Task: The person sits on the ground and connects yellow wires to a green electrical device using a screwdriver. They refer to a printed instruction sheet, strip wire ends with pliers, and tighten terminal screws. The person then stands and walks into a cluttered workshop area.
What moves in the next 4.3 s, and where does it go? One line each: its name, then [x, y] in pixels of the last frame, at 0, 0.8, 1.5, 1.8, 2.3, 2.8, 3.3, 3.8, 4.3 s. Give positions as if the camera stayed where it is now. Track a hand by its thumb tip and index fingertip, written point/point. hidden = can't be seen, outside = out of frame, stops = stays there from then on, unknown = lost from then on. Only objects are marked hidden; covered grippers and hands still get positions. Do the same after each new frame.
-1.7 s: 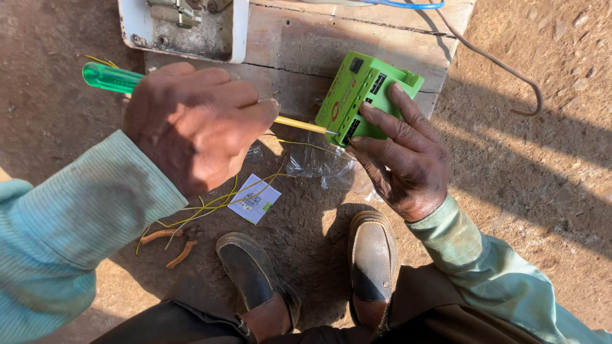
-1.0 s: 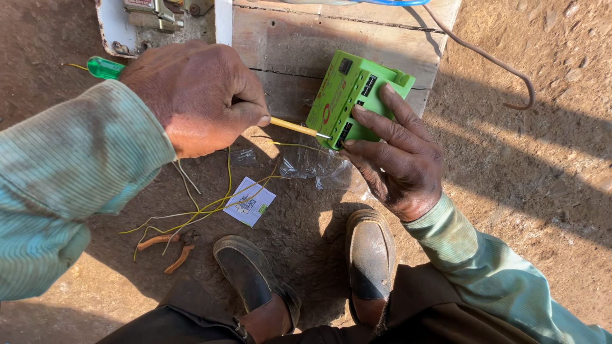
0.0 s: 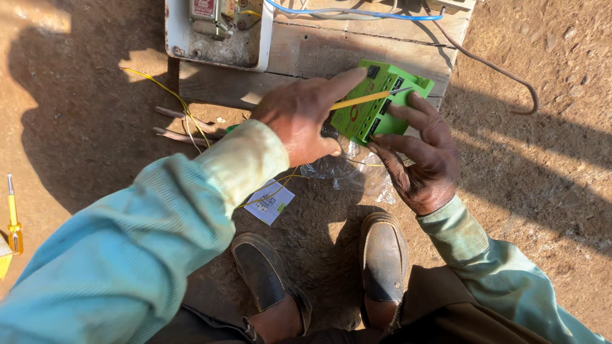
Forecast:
green Gelco switch device: [378, 100] [384, 71] [376, 73] stops
green-handled screwdriver with yellow shaft: [320, 109] [345, 80] [217, 170] [265, 151] [313, 144] [337, 127] [358, 119] [333, 121] hidden
thin yellow wire: [359, 163] [345, 176] [334, 172] [340, 171] [349, 175] [344, 178] [341, 177] [334, 174] [342, 177]
left hand: [338, 150]/[357, 69] [365, 110]/[400, 46] [217, 187]/[215, 189] [244, 179]/[247, 151] [303, 157]/[287, 150] [311, 147]/[301, 145] [324, 152]/[307, 124] [306, 147]/[293, 136] [324, 141]/[315, 129]
right hand: [370, 151]/[378, 140] [368, 130]/[371, 128] [375, 132]/[380, 129] [378, 125]/[384, 121] [377, 122]/[384, 116] [355, 113]/[365, 107] [347, 117]/[353, 112] [342, 118]/[349, 113] [345, 110]/[351, 105]

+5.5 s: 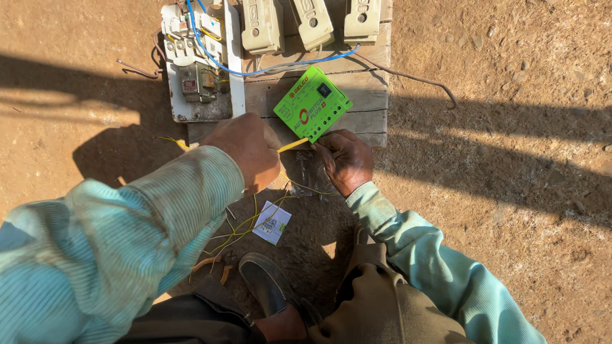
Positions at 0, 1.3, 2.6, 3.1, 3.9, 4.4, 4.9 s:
green-handled screwdriver with yellow shaft: [282, 149] [290, 144] [295, 144] [296, 143] [278, 153] [297, 143] [293, 138]
left hand: [270, 160]/[271, 166] [265, 169]/[266, 169] [276, 175]/[270, 180] [285, 169]/[281, 175] [267, 164]/[277, 160] [269, 174]/[271, 174] [265, 156]/[268, 148]

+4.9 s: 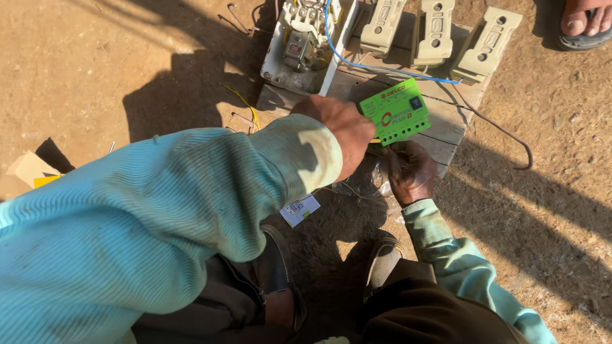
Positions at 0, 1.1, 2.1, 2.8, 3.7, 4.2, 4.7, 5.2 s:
green-handled screwdriver with yellow shaft: [371, 141] [235, 176] stops
thin yellow wire: [356, 194] [437, 234] [404, 224] stops
thin yellow wire: hidden [329, 196] [346, 174] [349, 181] [356, 170] [347, 168] [347, 211] [348, 188]
left hand: [346, 146]/[348, 140] [330, 205]/[324, 193] [334, 180]/[339, 182] [343, 189]/[342, 190] [354, 175]/[351, 170] [352, 171]/[329, 168] [351, 237]/[354, 226] [342, 192]/[335, 196]
right hand: [385, 145]/[388, 142] [428, 243]/[430, 227] [379, 184]/[379, 178] [379, 188]/[370, 176] [379, 171]/[377, 171] [374, 167]/[371, 169] [369, 188]/[369, 188] [376, 183]/[374, 186]

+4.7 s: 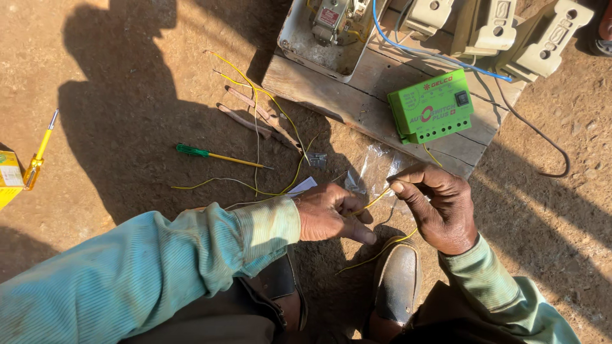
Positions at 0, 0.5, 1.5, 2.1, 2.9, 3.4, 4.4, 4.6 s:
thin yellow wire: [363, 208] [364, 182] [380, 159] [396, 108] [412, 130] [401, 120] [410, 120] [412, 119]
left hand: [368, 237]/[366, 223] [362, 188]/[352, 191] [376, 170]/[368, 168] [400, 114]/[398, 125] [408, 133]/[399, 138] [399, 123]/[395, 129] [404, 126]/[401, 126] [406, 124]/[402, 126]
right hand: [395, 186]/[393, 185] [394, 178]/[390, 180] [457, 146]/[478, 128] [426, 152]/[453, 126] [437, 136]/[465, 114] [422, 137]/[471, 108] [421, 129]/[465, 104] [422, 129]/[465, 104]

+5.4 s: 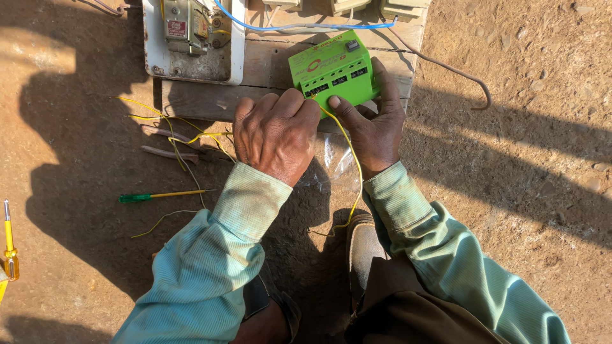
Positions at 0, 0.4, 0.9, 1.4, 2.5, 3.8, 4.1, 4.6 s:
green Gelco switch device: [334, 72] [333, 72] [332, 74] [332, 82] [333, 85] [338, 90] [342, 91] [333, 91]
thin yellow wire: [361, 180] [361, 180] [361, 180] [361, 180] [361, 180] [352, 220] [349, 223] [341, 219]
thin yellow wire: [313, 99] [311, 97] [307, 102] [303, 108] [309, 112] [279, 198] [312, 196] [298, 197]
left hand: [307, 117]/[304, 125] [307, 114]/[302, 123] [314, 108]/[304, 115] [307, 107]/[298, 115] [308, 113]/[305, 121] [326, 130]/[320, 136] [317, 97]/[308, 58] [276, 139]/[273, 112]
right hand: [333, 102]/[371, 61] [333, 102]/[373, 63] [330, 107]/[371, 69] [326, 114]/[365, 80] [327, 117]/[366, 84] [343, 150]/[346, 138] [342, 137]/[346, 131] [348, 131]/[357, 131]

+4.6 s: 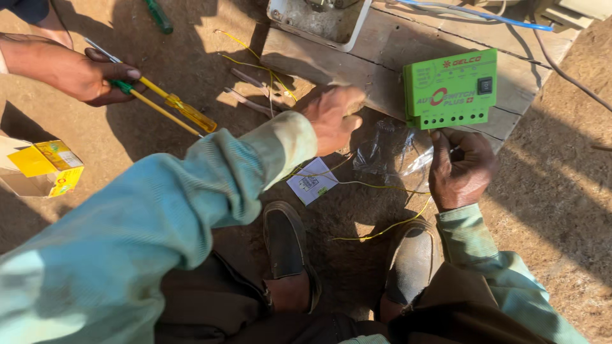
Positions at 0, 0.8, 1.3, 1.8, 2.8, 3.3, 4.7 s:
green-handled screwdriver with yellow shaft: [153, 105] [153, 105] [153, 105] [181, 120] [452, 95] [536, 112] [555, 129]
thin yellow wire: [413, 218] [404, 213] [398, 211] [405, 217] [424, 219] [431, 225] [447, 238]
thin yellow wire: [359, 183] [355, 184] [356, 183] [340, 187] [352, 188] [363, 188] [368, 191]
left hand: [359, 119]/[364, 92] [240, 146]/[228, 148] [178, 132]/[165, 102] [187, 121]/[189, 122] [341, 125]/[348, 107] [380, 148]/[360, 141] [391, 160]/[373, 156]
right hand: [436, 132]/[445, 136] [455, 125]/[454, 126] [460, 116]/[460, 116] [461, 128]/[462, 127] [418, 136]/[420, 134] [417, 131]/[419, 130] [419, 122]/[419, 121]

